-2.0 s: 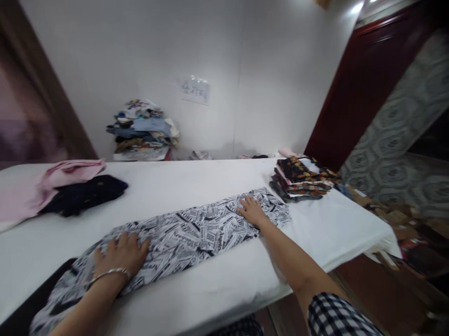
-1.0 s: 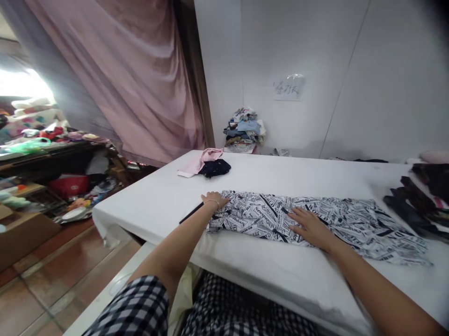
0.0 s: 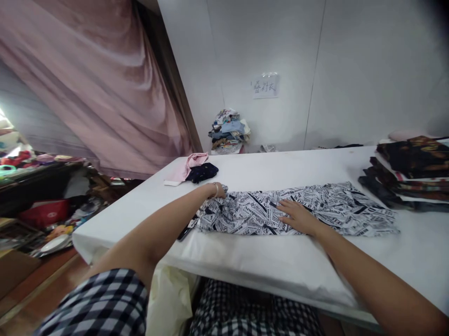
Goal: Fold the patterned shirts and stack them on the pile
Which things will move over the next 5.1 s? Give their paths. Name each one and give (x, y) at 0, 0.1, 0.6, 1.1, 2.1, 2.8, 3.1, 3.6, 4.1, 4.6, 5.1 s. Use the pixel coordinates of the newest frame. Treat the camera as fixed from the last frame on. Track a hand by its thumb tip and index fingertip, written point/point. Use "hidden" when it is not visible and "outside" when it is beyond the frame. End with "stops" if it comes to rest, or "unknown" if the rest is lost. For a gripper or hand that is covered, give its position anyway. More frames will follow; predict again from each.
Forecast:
black-and-white newspaper-print shirt: (288, 211) (289, 209) (306, 207) (298, 205) (296, 203) (296, 203) (294, 203) (271, 204) (292, 203) (297, 204) (293, 203)
left hand: (233, 196)/(227, 194) (243, 194)/(238, 191) (253, 180)/(246, 186) (242, 196)/(237, 201) (238, 206)/(233, 207) (239, 208)/(233, 204) (241, 206)/(241, 204) (223, 211)/(223, 213) unknown
right hand: (278, 218)/(275, 209) (279, 218)/(275, 208) (285, 214)/(279, 206) (283, 213)/(277, 205) (274, 223)/(264, 209) (271, 228)/(263, 216) (272, 225)/(266, 214) (267, 228)/(259, 215) (283, 194)/(273, 196) (292, 207)/(290, 196) (291, 210)/(291, 201)

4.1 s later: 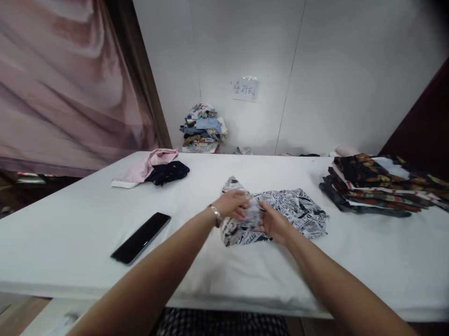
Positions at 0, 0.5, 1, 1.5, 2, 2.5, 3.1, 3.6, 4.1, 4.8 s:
black-and-white newspaper-print shirt: (270, 213) (274, 214) (271, 213) (269, 214) (271, 216) (269, 213) (268, 212) (267, 214) (265, 214) (242, 220)
right hand: (260, 201)/(250, 203) (267, 214)/(265, 202) (266, 217)/(265, 208) (256, 201)/(257, 195) (272, 203)/(269, 197) (271, 201)/(268, 200) (257, 228)/(256, 210) (261, 217)/(264, 202) (256, 223)/(258, 209) (243, 212)/(243, 204)

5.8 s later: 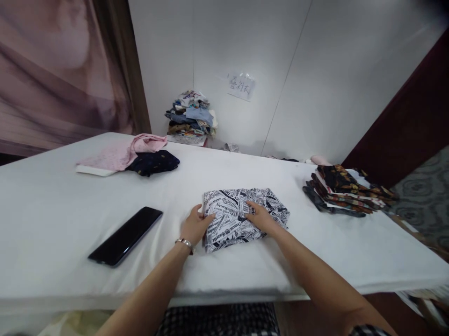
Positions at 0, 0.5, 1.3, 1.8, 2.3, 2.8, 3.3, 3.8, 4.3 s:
black-and-white newspaper-print shirt: (242, 216) (240, 216) (238, 219) (249, 190) (241, 216) stops
left hand: (213, 214)/(202, 205) (205, 219)/(202, 206) (240, 198)/(238, 185) (243, 165)/(241, 155) (217, 228)/(225, 209) (219, 205)/(209, 199) (220, 212)/(215, 203) (245, 234)/(242, 215) (245, 254)/(249, 224)
right hand: (246, 215)/(245, 202) (244, 216)/(245, 202) (253, 224)/(245, 229) (266, 194)/(266, 194) (266, 233)/(262, 236) (265, 210)/(265, 202) (263, 221)/(259, 213) (243, 217)/(243, 202) (258, 207)/(256, 197)

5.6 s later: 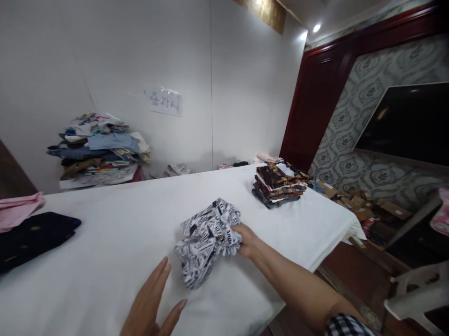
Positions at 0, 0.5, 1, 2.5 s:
black-and-white newspaper-print shirt: (209, 240) (265, 186) (248, 215) (228, 251)
right hand: (225, 231)/(218, 221) (276, 186)/(271, 180) (261, 207)/(256, 205) (244, 233)/(237, 238)

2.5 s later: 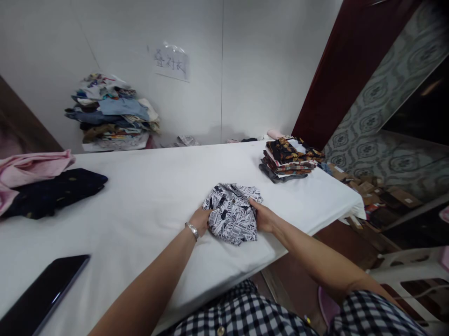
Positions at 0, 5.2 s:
pink dotted shirt with white collar: (27, 173) outside
left hand: (220, 211)/(218, 201) outside
right hand: (247, 199)/(241, 203) (196, 226)/(193, 214)

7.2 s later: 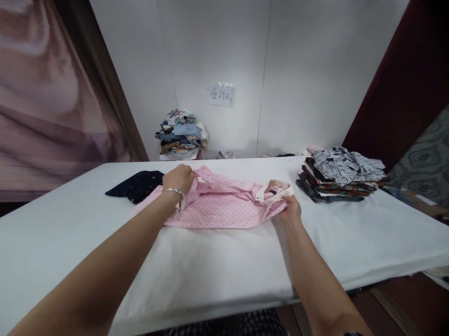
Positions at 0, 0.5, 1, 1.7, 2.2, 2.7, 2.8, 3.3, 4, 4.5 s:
pink dotted shirt with white collar: (217, 201) (226, 196) (227, 201) (223, 202) (224, 201) (225, 199) (224, 200) (215, 210) (225, 206) (222, 207)
left hand: (190, 171)/(189, 175) (204, 144)/(209, 145) (237, 179)/(236, 181) (211, 200)/(212, 197) (219, 203)/(223, 193) (210, 198)/(208, 199) (217, 219)/(214, 223) (202, 250)/(205, 246) (200, 202)/(200, 204) (194, 205)/(198, 197)
right hand: (283, 197)/(286, 189) (290, 208)/(289, 199) (291, 198)/(291, 193) (290, 200)/(302, 191) (292, 200)/(301, 191) unknown

